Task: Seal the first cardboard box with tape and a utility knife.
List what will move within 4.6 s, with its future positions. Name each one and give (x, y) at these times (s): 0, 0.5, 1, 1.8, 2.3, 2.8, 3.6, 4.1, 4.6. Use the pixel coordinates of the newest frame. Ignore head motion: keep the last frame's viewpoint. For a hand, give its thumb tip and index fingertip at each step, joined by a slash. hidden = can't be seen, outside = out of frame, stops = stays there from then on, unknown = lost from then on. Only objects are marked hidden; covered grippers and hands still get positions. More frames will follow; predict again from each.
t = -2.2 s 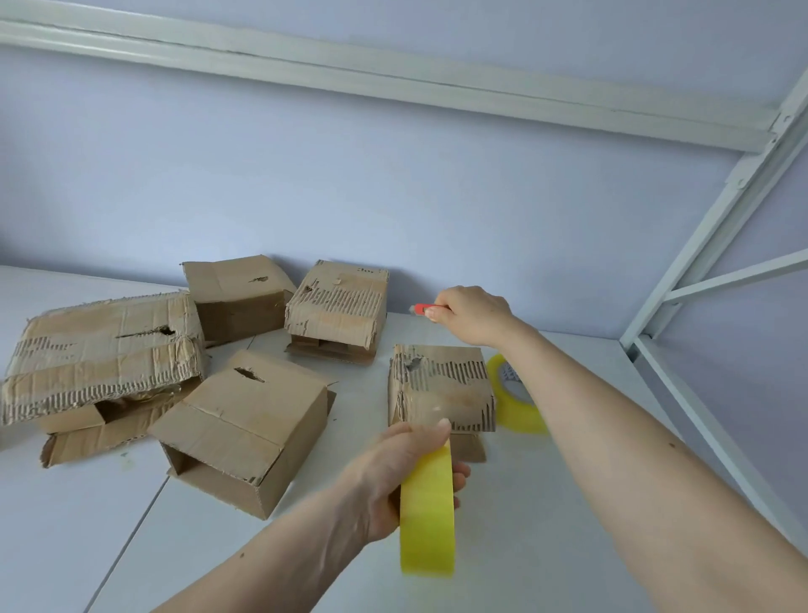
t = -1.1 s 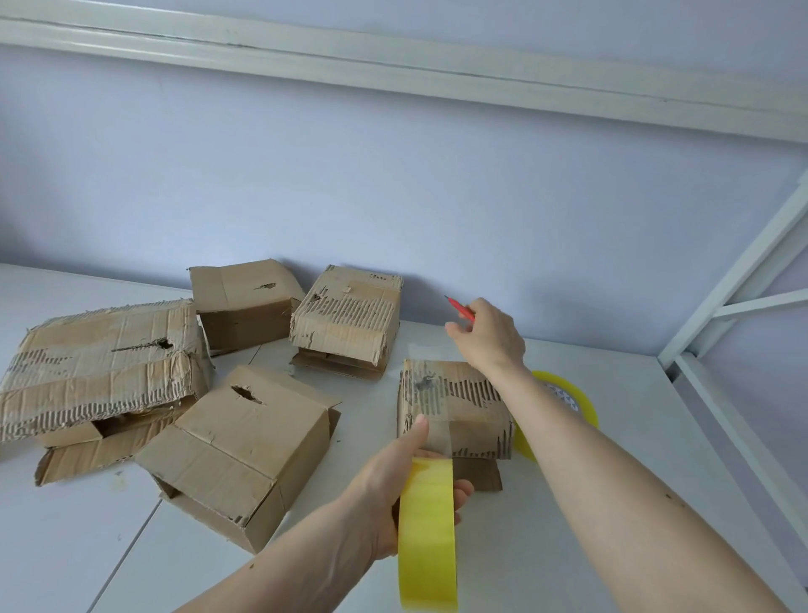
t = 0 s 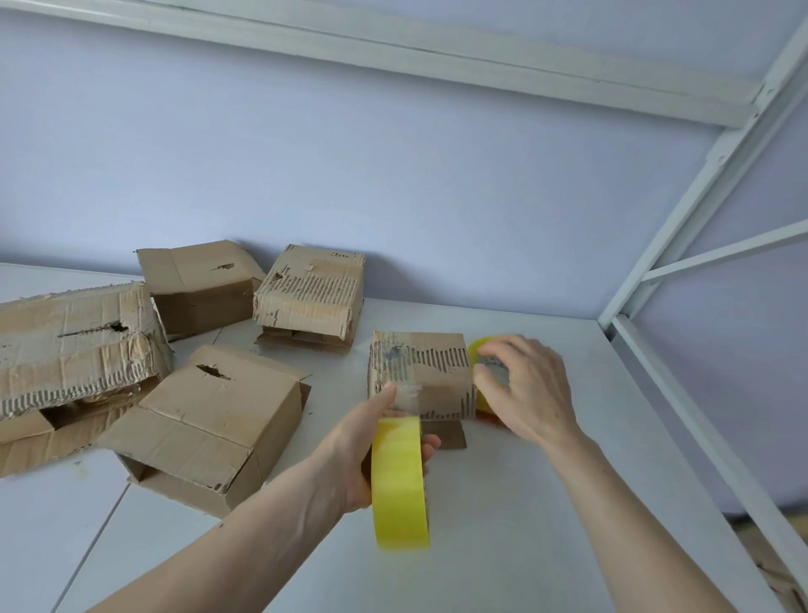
small torn cardboard box: (423, 377) (409, 379) (409, 377) (413, 373) (409, 367) (408, 365) (411, 351) stops
yellow tape roll: (399, 482) (408, 488) (395, 487) (388, 478) (386, 470) (381, 443) (380, 428) (381, 428) (386, 414)
left hand: (399, 388)/(421, 427) (429, 417)/(434, 438) (424, 421)/(428, 433) (413, 436)/(423, 437) (414, 417)/(412, 417) (391, 398)/(404, 411) (395, 345)/(403, 383) (403, 352)/(405, 381) (401, 368)/(363, 357)
right hand: (479, 364)/(475, 356) (422, 379)/(411, 349) (422, 375)/(411, 345) (431, 420)/(409, 347) (420, 412)/(408, 333) (412, 393)/(404, 324) (420, 367)/(401, 323) (366, 317)/(399, 335) (378, 305)/(420, 334)

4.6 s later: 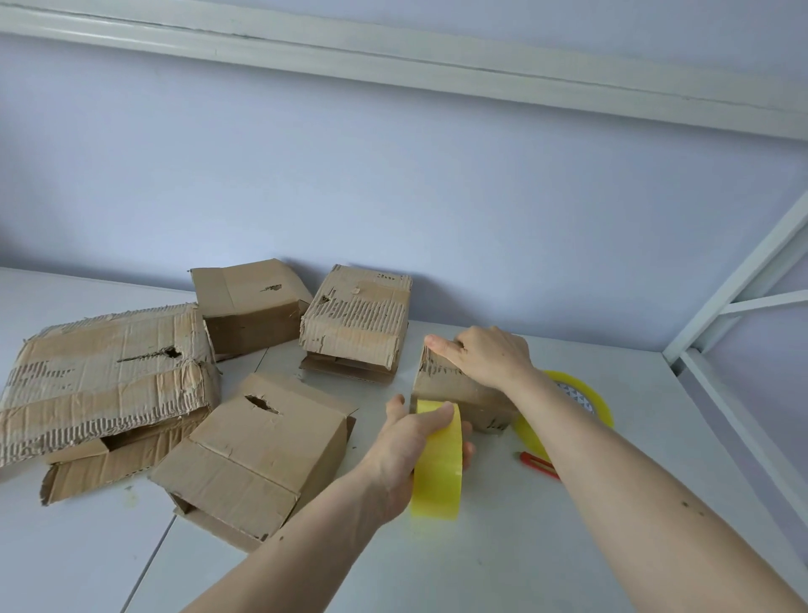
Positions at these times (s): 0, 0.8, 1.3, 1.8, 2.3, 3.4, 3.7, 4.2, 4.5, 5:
small torn cardboard box: (465, 389) (454, 387) (460, 389) (466, 359) (469, 346) (455, 378) (449, 384) (441, 388) (430, 389) (443, 390)
yellow tape roll: (438, 460) (436, 471) (435, 473) (439, 489) (413, 488) (415, 489) (417, 483) (414, 469) stops
left hand: (455, 411)/(413, 393) (454, 422)/(450, 421) (454, 444)/(444, 413) (467, 450)/(446, 413) (450, 425)/(424, 413) (448, 426)/(425, 416) (453, 412)/(441, 430) (440, 398)/(439, 430) (436, 411)/(435, 429) (438, 416)/(441, 426)
right hand: (428, 335)/(471, 367) (441, 348)/(449, 337) (443, 378)/(437, 338) (436, 372)/(459, 322) (451, 308)/(460, 279) (437, 312)/(442, 327) (432, 322)/(442, 345) (434, 336)/(435, 342) (417, 350)/(434, 340) (435, 396)/(428, 347)

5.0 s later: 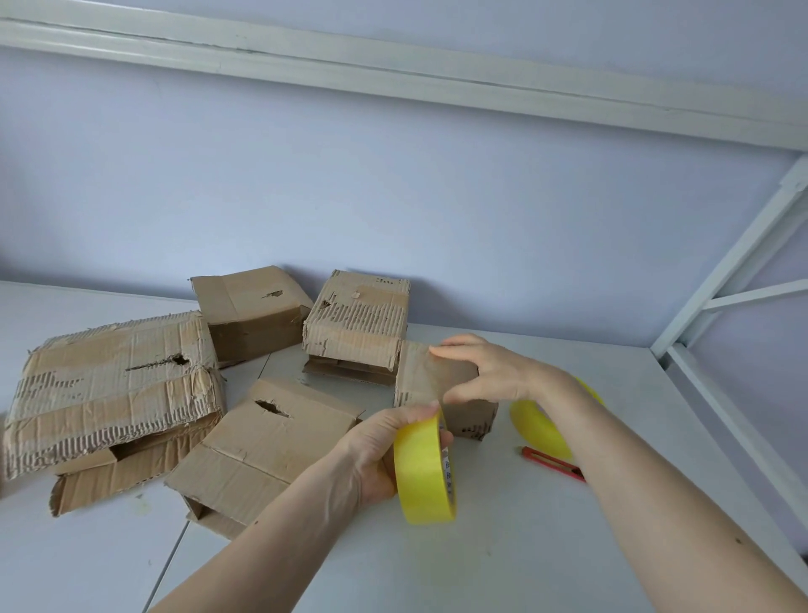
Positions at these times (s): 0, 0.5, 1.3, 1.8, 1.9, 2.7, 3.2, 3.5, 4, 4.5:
small torn cardboard box: (446, 389) (438, 387) (445, 382) (450, 394) (446, 387) (440, 380) (444, 374) (444, 371) (454, 377) (458, 386)
yellow tape roll: (424, 465) (424, 465) (414, 475) (421, 475) (420, 469) (421, 447) (420, 442) (420, 444) (428, 430) (434, 440)
red utility knife: (554, 464) (554, 464) (554, 464) (554, 464) (554, 464) (554, 464) (554, 464) (554, 464) (554, 464) (576, 478)
left hand: (445, 412)/(447, 423) (444, 408)/(446, 420) (432, 419)/(429, 421) (451, 418)/(453, 434) (446, 411)/(451, 429) (445, 413)/(449, 418) (438, 397)/(441, 404) (434, 398)/(432, 402) (446, 373)/(420, 373) (448, 387)/(419, 390)
right hand: (439, 395)/(429, 348) (448, 432)/(429, 346) (448, 406)/(428, 337) (456, 407)/(437, 354) (451, 402)/(440, 348) (407, 346)/(439, 354) (408, 334)/(444, 347) (408, 329)/(444, 342) (416, 324)/(441, 340) (418, 328)/(429, 344)

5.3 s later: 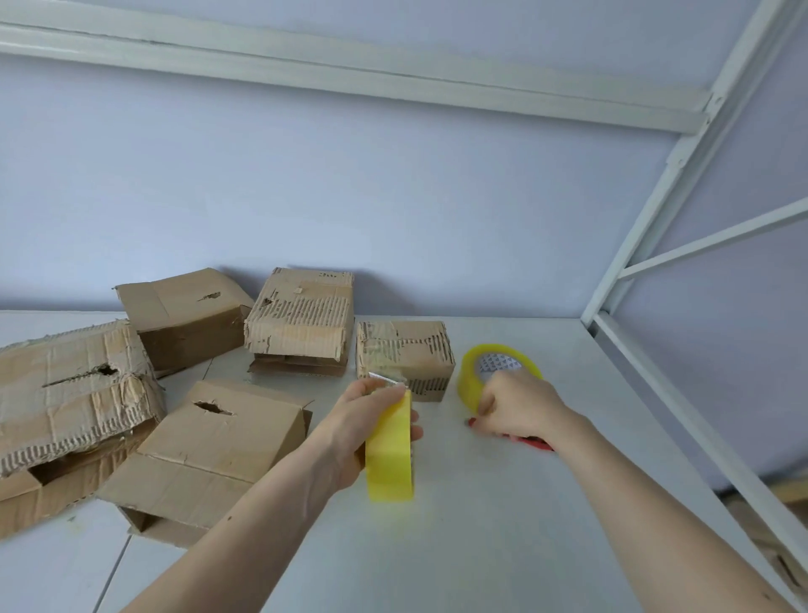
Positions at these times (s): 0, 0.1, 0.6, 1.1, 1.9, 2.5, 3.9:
yellow tape roll: (389, 446) (392, 447) (396, 452) (399, 447) (391, 450) (381, 455) (482, 461)
red utility knife: (520, 439) (487, 428) (502, 452) (416, 371) (404, 353) (403, 354) (482, 438)
left hand: (407, 392)/(399, 389) (410, 392)/(401, 392) (406, 402)/(393, 388) (414, 393)/(402, 391) (407, 399)/(394, 395) (401, 412)/(394, 396) (359, 349)/(356, 343)
right hand: (474, 421)/(502, 427) (477, 419)/(510, 426) (477, 406)/(488, 405) (412, 368)/(411, 365) (377, 372)/(383, 331) (377, 363)/(389, 344) (447, 461)/(460, 387)

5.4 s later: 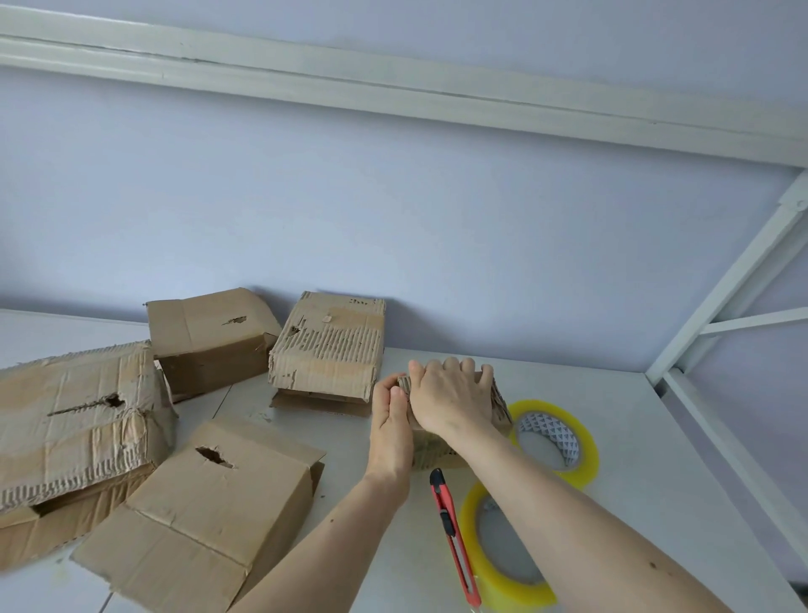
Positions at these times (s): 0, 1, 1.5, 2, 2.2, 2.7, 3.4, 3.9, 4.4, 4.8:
small torn cardboard box: (449, 423) (442, 402) (446, 411) (448, 408) (444, 401) (448, 405) (448, 406) (436, 400) (455, 399) (449, 397)
left hand: (399, 386)/(418, 378) (395, 366)/(421, 366) (398, 369)/(417, 372) (396, 363)/(412, 370) (397, 360)/(410, 366) (406, 362)/(431, 380) (398, 363)/(420, 373) (390, 351)/(407, 361) (405, 372)/(425, 370) (397, 370)/(417, 376)
right hand: (420, 357)/(431, 372) (408, 338)/(430, 379) (414, 348)/(429, 364) (414, 362)/(431, 343) (417, 377)/(425, 370) (413, 335)/(429, 375) (413, 350)/(423, 363) (422, 358)/(425, 369) (406, 336)/(423, 369) (406, 345)/(413, 369)

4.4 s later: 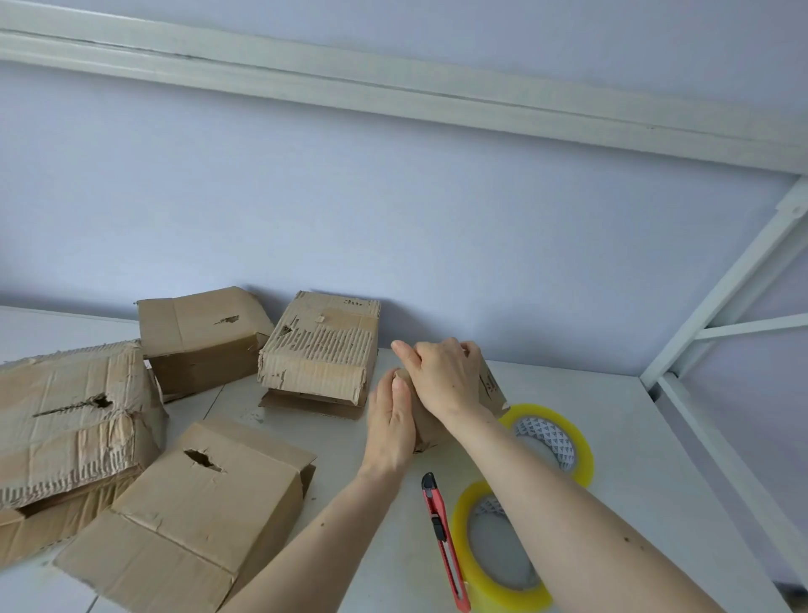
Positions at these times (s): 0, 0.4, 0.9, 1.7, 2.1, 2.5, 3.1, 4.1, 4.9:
small torn cardboard box: (448, 402) (443, 399) (444, 399) (428, 376) (366, 473) outside outside outside outside
yellow tape roll: (508, 546) (508, 546) (508, 546) (508, 546) (508, 546) (508, 546) (508, 546) (501, 549) (436, 533)
red utility knife: (446, 541) (446, 541) (446, 541) (446, 541) (446, 541) (446, 541) (446, 541) (446, 541) (474, 426)
left hand: (398, 374)/(419, 372) (391, 372)/(411, 378) (391, 369)/(408, 374) (366, 333)/(385, 330) (289, 416)/(321, 398) outside/(256, 612) outside (339, 577)/(334, 507) (426, 592)/(428, 528)
right hand: (400, 337)/(417, 371) (400, 346)/(407, 370) (409, 364)/(409, 348) (392, 363)/(430, 316) (358, 432)/(391, 372) (369, 567)/(398, 543) (395, 594)/(392, 565) outside/(483, 550) (439, 536)/(440, 510)

